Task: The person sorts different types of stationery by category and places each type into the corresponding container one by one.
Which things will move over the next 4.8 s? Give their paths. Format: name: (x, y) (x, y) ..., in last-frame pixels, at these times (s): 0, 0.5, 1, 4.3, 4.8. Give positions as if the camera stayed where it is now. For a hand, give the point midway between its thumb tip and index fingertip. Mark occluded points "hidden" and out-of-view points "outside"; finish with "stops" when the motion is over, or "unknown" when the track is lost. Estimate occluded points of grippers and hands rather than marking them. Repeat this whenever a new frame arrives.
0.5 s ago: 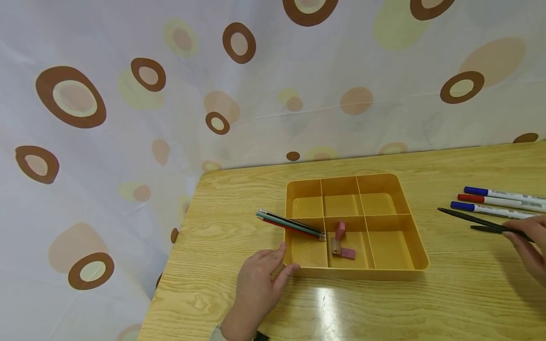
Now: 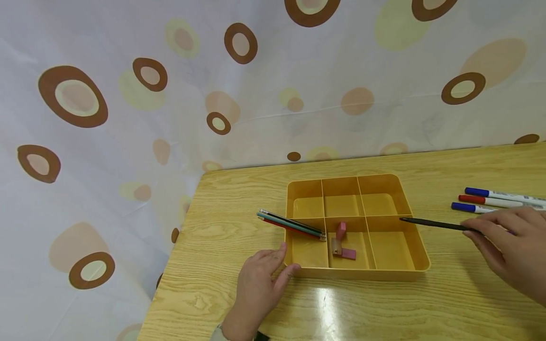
black pen: (443, 225) (416, 230) (406, 232) (399, 252) (399, 252)
blue pen with black grip: (512, 232) (512, 232) (512, 232) (512, 232) (474, 222)
right hand: (465, 225) (436, 231) (422, 230) unknown

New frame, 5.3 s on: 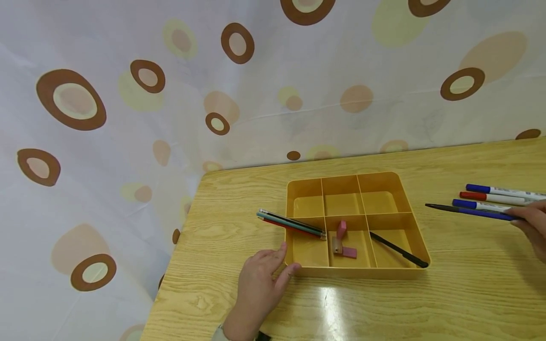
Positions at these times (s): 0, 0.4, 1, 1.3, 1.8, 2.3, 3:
blue pen with black grip: (462, 217) (447, 213) (413, 222) (404, 224) stops

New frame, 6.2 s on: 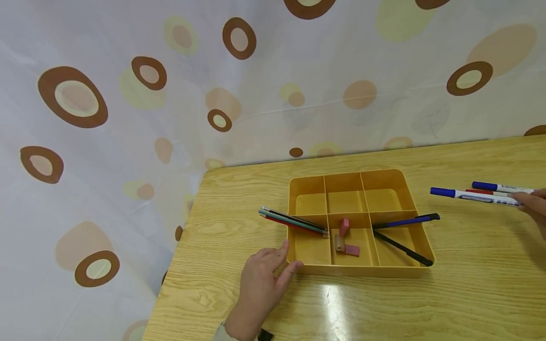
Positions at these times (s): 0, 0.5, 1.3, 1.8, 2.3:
white marker with blue cap: hidden (456, 194) (416, 202) (404, 206) (403, 207)

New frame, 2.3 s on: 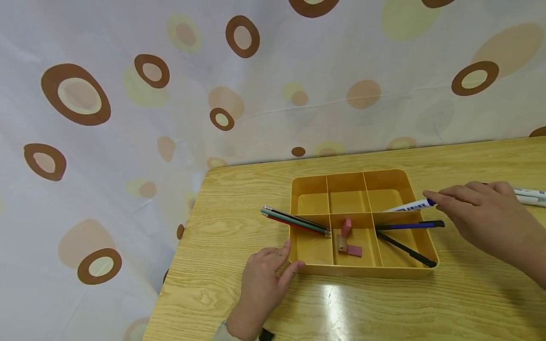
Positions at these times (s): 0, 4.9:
white marker with red cap: (526, 200) (491, 188)
right hand: (435, 201) (522, 189)

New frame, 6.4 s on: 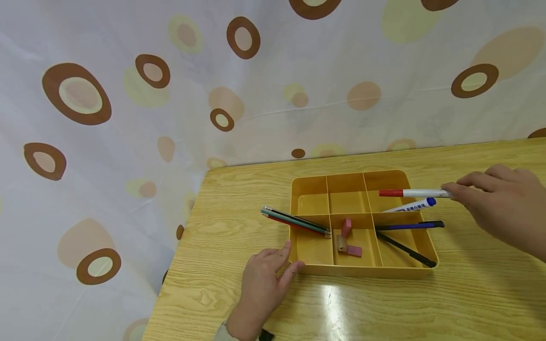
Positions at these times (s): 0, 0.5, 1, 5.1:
white marker with red cap: (418, 193) (412, 198) (397, 197) (397, 197)
white marker with blue cap: (511, 187) (511, 187) (511, 187) (487, 182)
right hand: (451, 193) (441, 196) (433, 190) (513, 181)

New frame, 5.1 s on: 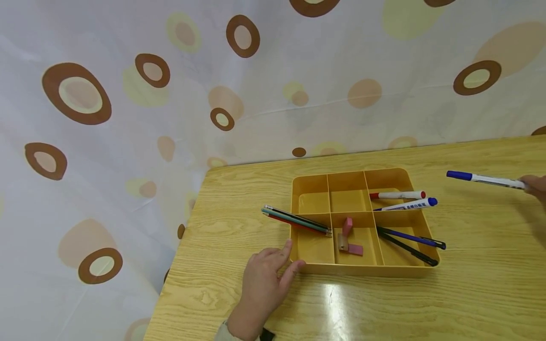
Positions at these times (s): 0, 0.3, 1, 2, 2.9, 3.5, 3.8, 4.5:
white marker with blue cap: (490, 180) (465, 179) (432, 182) (412, 187) (397, 188) stops
right hand: (516, 179) (499, 176) (461, 181) (437, 185) (439, 193) (449, 225) (445, 242) (438, 248)

